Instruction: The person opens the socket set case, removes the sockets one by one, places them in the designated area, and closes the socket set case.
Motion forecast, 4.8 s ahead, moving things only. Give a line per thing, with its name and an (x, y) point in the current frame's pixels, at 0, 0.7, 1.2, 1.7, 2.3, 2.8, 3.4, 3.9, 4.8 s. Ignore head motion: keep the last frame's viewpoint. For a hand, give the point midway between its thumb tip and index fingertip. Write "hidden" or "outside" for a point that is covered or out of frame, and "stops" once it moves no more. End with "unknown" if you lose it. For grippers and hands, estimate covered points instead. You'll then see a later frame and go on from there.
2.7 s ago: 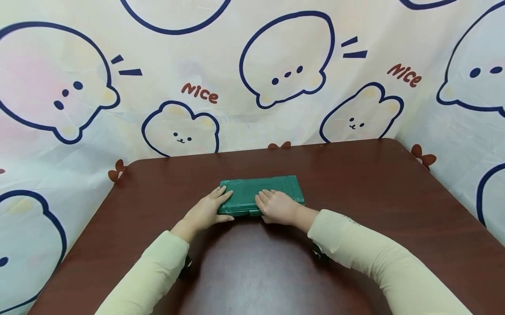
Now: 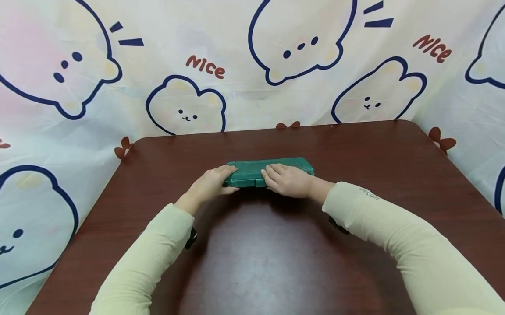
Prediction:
green plastic socket set case: (268, 172) (266, 178) (266, 180) (266, 181) (265, 181) (264, 182) (263, 184) (264, 186) (267, 191)
left hand: (233, 180) (232, 191) (231, 193) (228, 189) (229, 188) (224, 183) (221, 178) (218, 170) (215, 177)
right hand: (259, 181) (258, 195) (257, 200) (255, 197) (292, 184) (293, 181) (294, 178) (297, 168) (304, 159)

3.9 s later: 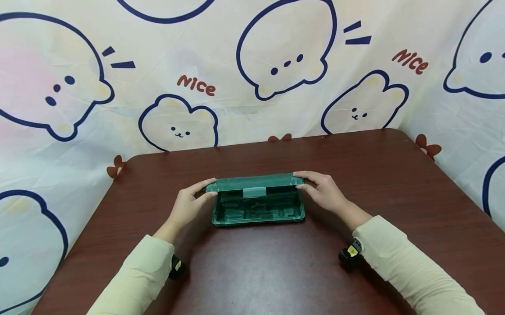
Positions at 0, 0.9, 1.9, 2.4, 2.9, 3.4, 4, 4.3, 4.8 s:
left hand: (211, 186) (208, 193) (226, 225) (228, 229) unknown
right hand: (289, 181) (295, 171) (296, 159) (295, 153) (292, 153) (291, 165) (289, 169) (288, 169) (284, 172)

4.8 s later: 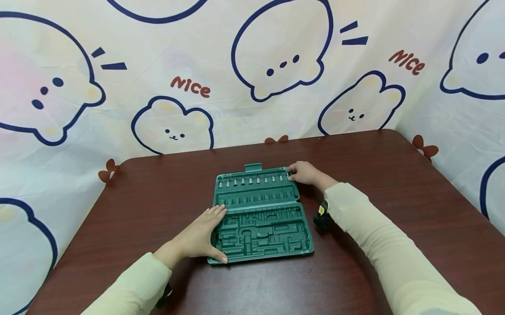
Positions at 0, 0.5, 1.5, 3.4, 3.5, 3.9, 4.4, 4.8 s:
small silver bit socket: (289, 177) (290, 177) (290, 173) (316, 184) stops
right hand: (281, 174) (283, 176) (283, 172) (309, 177) stops

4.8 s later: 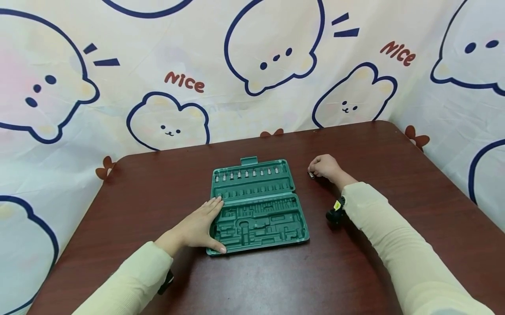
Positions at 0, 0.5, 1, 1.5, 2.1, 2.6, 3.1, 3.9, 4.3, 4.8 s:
small silver bit socket: (277, 170) (277, 170) (277, 170) (277, 170) (277, 170) (276, 170) (276, 170) (277, 167) (279, 164) (291, 163)
right hand: (305, 168) (298, 162) (279, 162) (273, 161) (271, 165) (273, 162) (270, 163) (272, 161) (275, 159) (286, 157)

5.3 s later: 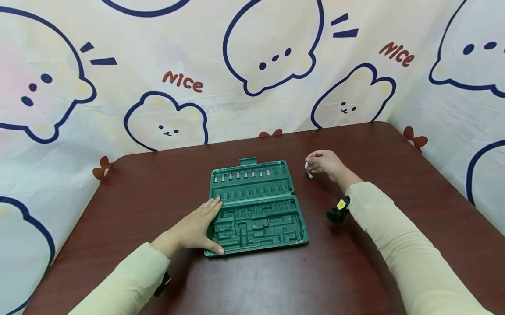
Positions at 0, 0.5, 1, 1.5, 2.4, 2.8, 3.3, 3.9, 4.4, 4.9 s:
small silver bit socket: (306, 165) (314, 167) (317, 172) (316, 173) (316, 174) (316, 174) (314, 174) (314, 175) (314, 175) hidden
right hand: (301, 159) (309, 162) (310, 167) (309, 169) (309, 171) (309, 170) (309, 169) (302, 163) (288, 163) (274, 163)

